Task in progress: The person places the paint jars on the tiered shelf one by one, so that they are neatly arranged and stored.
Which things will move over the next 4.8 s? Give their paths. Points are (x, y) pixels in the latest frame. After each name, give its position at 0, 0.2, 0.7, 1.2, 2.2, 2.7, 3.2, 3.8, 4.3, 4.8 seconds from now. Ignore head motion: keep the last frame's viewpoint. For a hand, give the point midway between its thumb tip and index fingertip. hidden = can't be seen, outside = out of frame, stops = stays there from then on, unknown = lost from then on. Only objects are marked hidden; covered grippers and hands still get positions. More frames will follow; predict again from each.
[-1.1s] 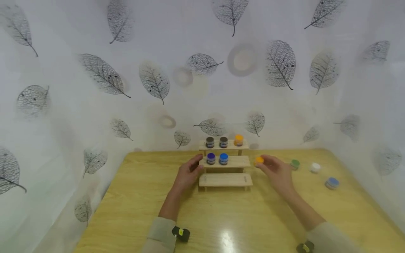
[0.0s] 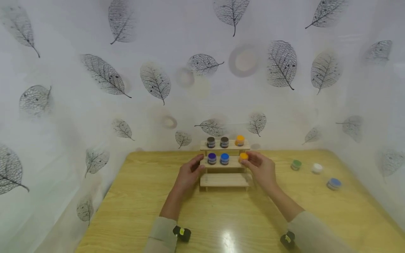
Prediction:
green-lidded paint jar: (296, 164) (296, 164) (296, 164) (296, 164) (296, 164) (295, 164) (279, 165) (258, 172) (238, 176) (217, 178)
right hand: (244, 157) (245, 158) (257, 162) (281, 168) (297, 164) (297, 163) (281, 165) (260, 173) (240, 177) (218, 177)

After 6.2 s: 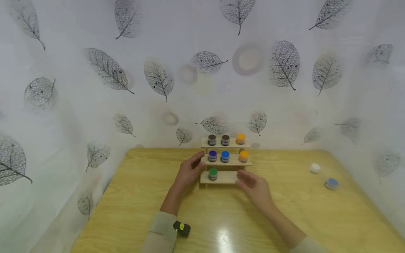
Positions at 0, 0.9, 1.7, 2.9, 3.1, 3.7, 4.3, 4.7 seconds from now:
light blue-lidded paint jar: (332, 183) (332, 183) (332, 183) (317, 183) (309, 181) (270, 178) (240, 177) (229, 177)
right hand: (237, 177) (295, 177) (341, 185) (317, 181) (309, 180) (271, 177) (240, 176) (229, 175)

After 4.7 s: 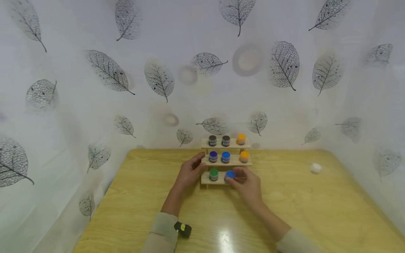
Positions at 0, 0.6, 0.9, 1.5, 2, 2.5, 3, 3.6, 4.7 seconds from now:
white-lidded paint jar: (316, 169) (316, 169) (316, 169) (316, 169) (316, 169) (316, 168) (316, 170) (294, 169) (249, 174)
right hand: (229, 175) (231, 176) (244, 176) (295, 171) (323, 170) (318, 168) (317, 170) (295, 170) (249, 175)

